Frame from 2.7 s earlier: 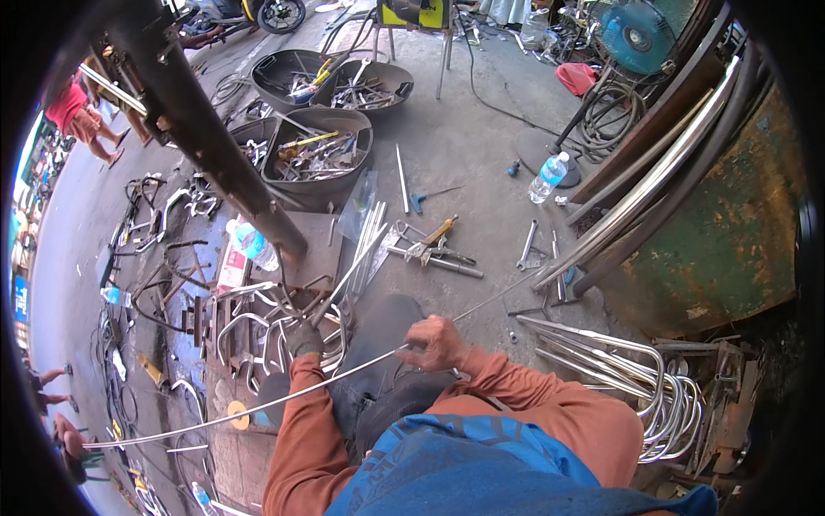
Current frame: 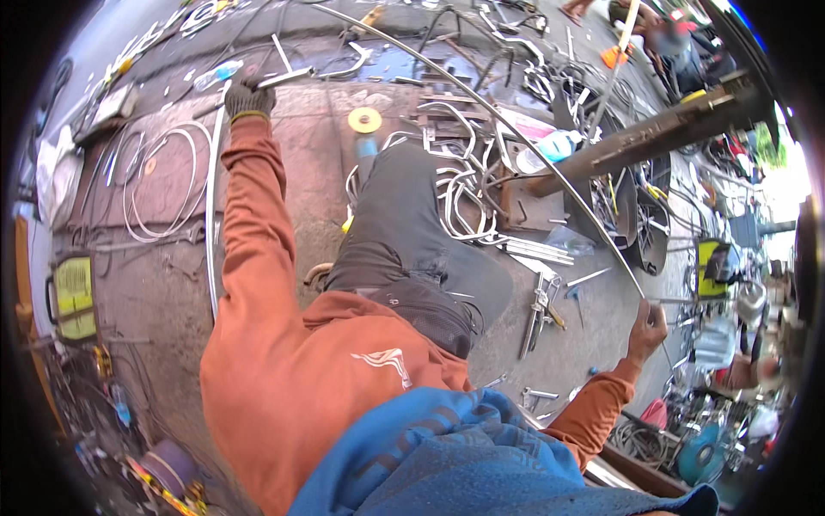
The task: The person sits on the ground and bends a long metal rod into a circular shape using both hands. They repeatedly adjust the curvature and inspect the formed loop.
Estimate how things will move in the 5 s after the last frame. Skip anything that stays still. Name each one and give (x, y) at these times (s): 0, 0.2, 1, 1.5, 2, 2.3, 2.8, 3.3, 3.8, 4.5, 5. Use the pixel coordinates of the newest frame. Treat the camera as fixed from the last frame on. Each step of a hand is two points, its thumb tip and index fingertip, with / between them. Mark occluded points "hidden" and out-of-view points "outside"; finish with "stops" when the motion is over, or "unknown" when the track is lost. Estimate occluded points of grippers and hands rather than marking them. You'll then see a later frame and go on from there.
long thin metal rod: (522, 135) (503, 148) (503, 198) (537, 189) (544, 239) (541, 248) (520, 240) (457, 229) (440, 241) (413, 230) (407, 193)
metal pipe with thicker dark end: (258, 85) (243, 84) (234, 67) (396, 96) (418, 150) (433, 161) (465, 198) (476, 237) (475, 255) (454, 255) (486, 249)
left hand: (261, 83)/(259, 79) (242, 74)/(244, 75) (226, 49)/(225, 60) (377, 80)/(391, 69) (390, 117)/(403, 115) (407, 127)/(423, 128) (441, 173)/(451, 170) (478, 243)/(487, 238) (351, 186)/(384, 192) (328, 153)/(333, 163) (380, 149)/(391, 158)
right hand: (643, 298)/(645, 312) (635, 297)/(639, 309) (628, 286)/(639, 298) (563, 227)/(578, 202) (592, 287)/(611, 287) (599, 301)/(617, 311) (576, 292)/(582, 293) (569, 286)/(563, 278) (577, 305)/(570, 296) (547, 313)/(544, 304) (566, 310)/(562, 304)

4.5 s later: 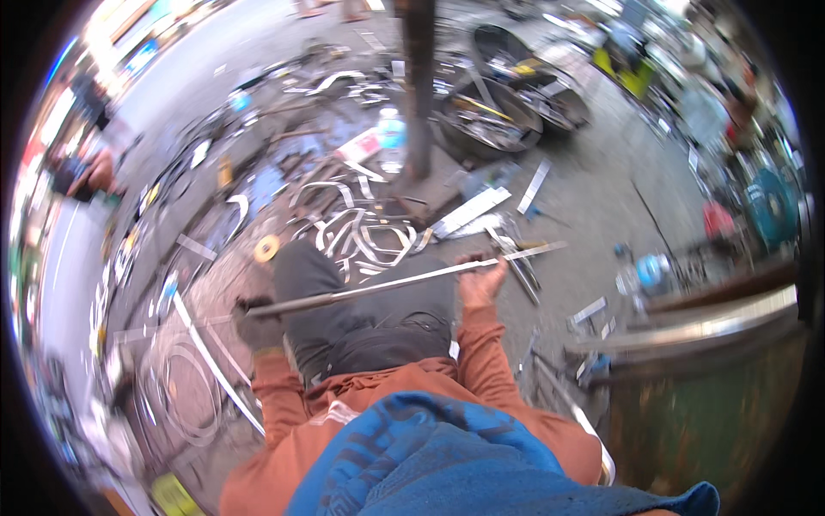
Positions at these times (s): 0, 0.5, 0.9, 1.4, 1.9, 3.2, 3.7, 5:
long thin metal rod: (322, 299) (297, 280) (278, 273) (291, 301) (297, 254) (246, 163) (252, 120) (260, 108)
metal pipe with thicker dark end: (367, 289) (386, 263) (398, 253) (439, 263) (423, 247) (281, 145) (292, 108) (301, 97)
left hand: (239, 298)/(246, 302) (252, 273)/(262, 271) (260, 260)/(272, 255) (224, 294)/(232, 290) (301, 244)/(310, 243) (201, 197)/(201, 201) (217, 140)/(216, 139) (209, 132)/(208, 131)
right hand: (499, 255)/(489, 252) (524, 235)/(510, 235) (538, 225)/(522, 225) (564, 221)/(562, 226) (563, 227)/(557, 234) (370, 93)/(363, 99) (393, 74)/(384, 77) (392, 73)/(385, 76)

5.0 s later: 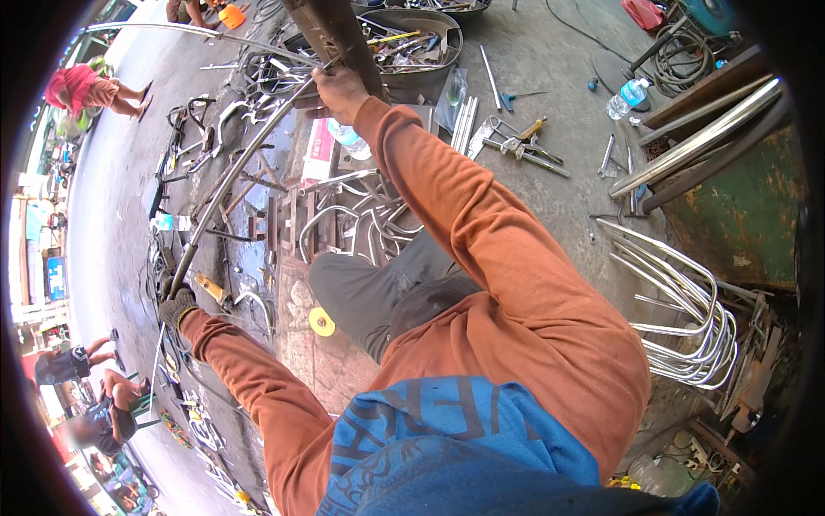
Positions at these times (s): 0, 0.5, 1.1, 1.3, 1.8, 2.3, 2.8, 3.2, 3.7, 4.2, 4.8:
long thin metal rod: (206, 219) (203, 224) (210, 250) (209, 256) (212, 241) (211, 259) (209, 276) (250, 323) (226, 284) (218, 274) (205, 269)
metal pipe with thicker dark end: (235, 172) (233, 177) (230, 202) (228, 207) (236, 191) (250, 172) (244, 184) (263, 204) (256, 196) (249, 192) (243, 183)
left hand: (177, 284)/(176, 283) (176, 284)/(177, 289) (195, 310)/(192, 307) (191, 311)/(188, 307) (173, 321)/(180, 311) (178, 368)/(181, 364) (198, 372)/(197, 370) (254, 428)/(254, 428) (210, 386)/(207, 386) (191, 363)/(190, 364) (180, 369)/(179, 366)
right hand: (314, 71)/(308, 80) (313, 72)/(309, 80) (288, 117)/(284, 122) (244, 173)/(239, 187) (281, 106)/(270, 121) (289, 105)/(268, 123) (261, 144)/(243, 164) (272, 162)/(263, 184) (250, 184)/(242, 208) (245, 179)/(238, 196) (241, 165)/(232, 186)

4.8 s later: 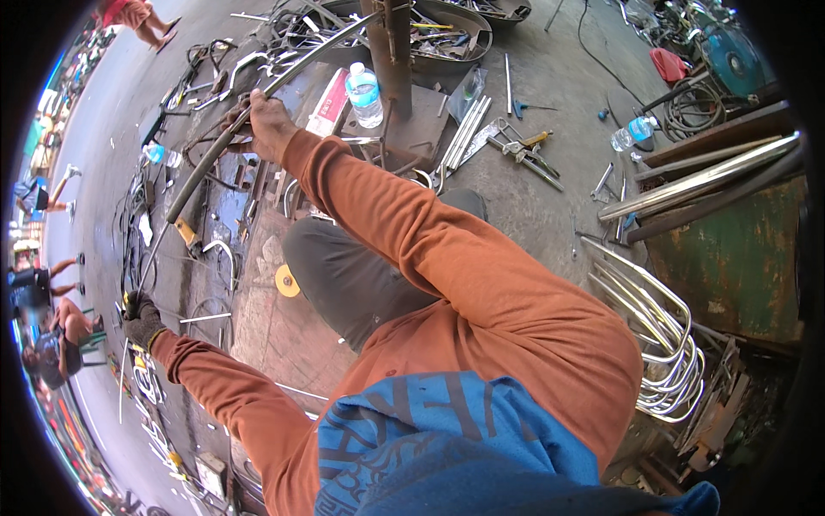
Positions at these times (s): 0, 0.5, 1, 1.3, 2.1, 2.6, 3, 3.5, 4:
long thin metal rod: (187, 191) (215, 222) (186, 183) (185, 201) (185, 181) (199, 215) (209, 220) (193, 166) (245, 206)
metal pipe with thicker dark end: (253, 107) (268, 128) (251, 103) (248, 115) (235, 118) (250, 133) (256, 135) (251, 102) (277, 136)
left hand: (133, 298)/(134, 295) (177, 361)/(181, 357) (134, 276)/(128, 280) (132, 317)/(131, 313) (129, 277)/(127, 295) (153, 341)/(154, 333) (172, 343)/(174, 339) (127, 266)/(128, 257) (195, 360)/(197, 349)
right hand: (257, 89)/(242, 107) (273, 105)/(261, 124) (251, 91)/(235, 108) (255, 96)/(238, 115) (233, 109)/(217, 126) (250, 115)/(239, 135) (254, 123)/(242, 143) (254, 87)/(238, 101) (278, 115)/(267, 134)

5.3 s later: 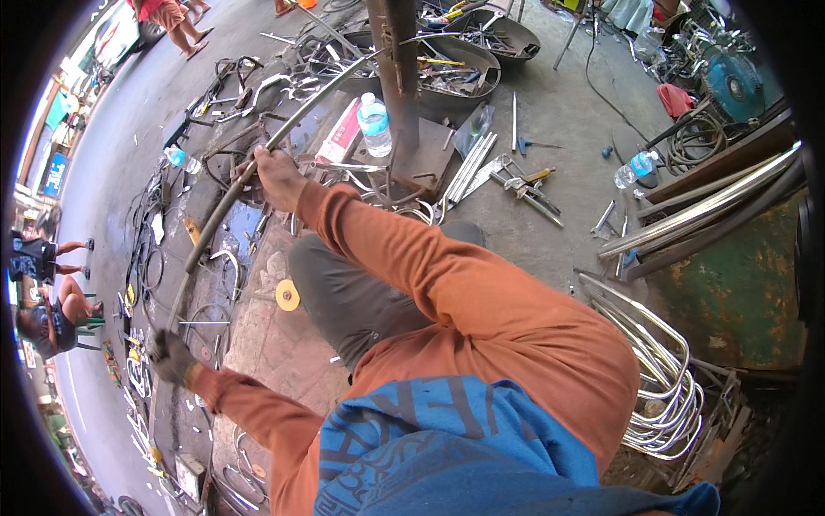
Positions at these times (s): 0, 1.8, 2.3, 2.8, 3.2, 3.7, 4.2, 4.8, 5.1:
long thin metal rod: (219, 213) (216, 180) (229, 203) (222, 162) (237, 207) (219, 165) (221, 200) (227, 153) (229, 151)
metal pipe with thicker dark end: (263, 154) (254, 139) (266, 152) (260, 125) (275, 154) (240, 142) (255, 157) (259, 124) (260, 122)
left hand: (162, 330)/(164, 334) (126, 291)/(131, 289) (168, 325)/(174, 328) (120, 272)/(123, 277) (171, 362)/(177, 356) (124, 274)/(126, 276) (144, 323)/(153, 324) (121, 264)/(123, 265) (124, 266)/(126, 267)
right hand: (258, 149)/(248, 160) (257, 128)/(244, 139) (262, 145)/(253, 155) (260, 116)/(245, 127) (280, 136)/(269, 150) (236, 138)/(225, 148) (259, 141)/(248, 153) (267, 108)/(250, 123) (263, 110)/(248, 122)

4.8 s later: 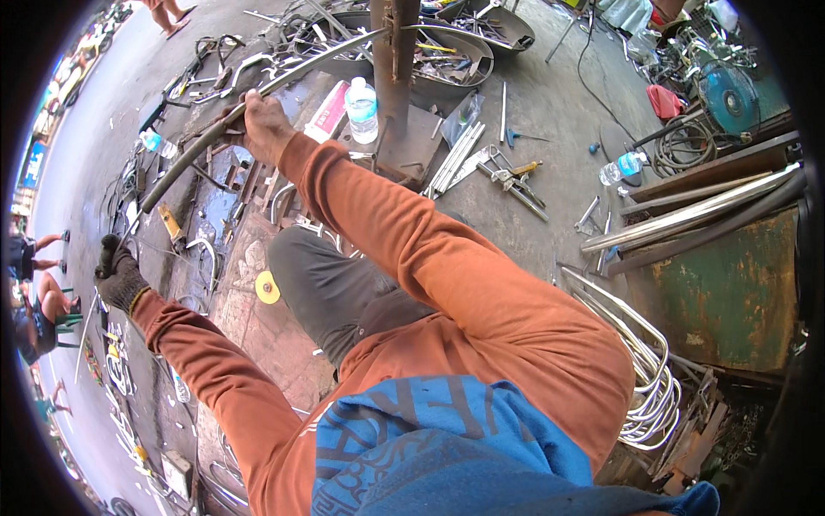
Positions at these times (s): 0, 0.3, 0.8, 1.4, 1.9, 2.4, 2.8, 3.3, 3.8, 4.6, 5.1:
long thin metal rod: (206, 139) (208, 137) (214, 172) (238, 138) (264, 117) (252, 101) (258, 100) (262, 96) (259, 125) (257, 90) (270, 113)
metal pipe with thicker dark end: (242, 108) (243, 107) (235, 144) (235, 141) (247, 132) (236, 115) (242, 112) (234, 116) (231, 145) (226, 111) (236, 136)
left hand: (96, 264)/(98, 265) (99, 265)/(102, 266) (132, 318)/(139, 302) (120, 289)/(130, 278) (139, 258)/(139, 257) (132, 227)/(138, 214) (132, 221)/(140, 212) (141, 216)/(140, 211) (139, 285)/(146, 273) (133, 206)/(132, 201) (137, 272)/(144, 260)
right hand: (252, 91)/(233, 107) (247, 94)/(231, 106) (236, 131)/(221, 146) (231, 131)/(220, 152) (478, 30)/(486, 21) (469, 43)/(477, 46) (475, 42)/(482, 46) (476, 43)/(482, 46) (473, 32)/(479, 31) (496, 46)/(504, 47) (491, 41)/(499, 41)

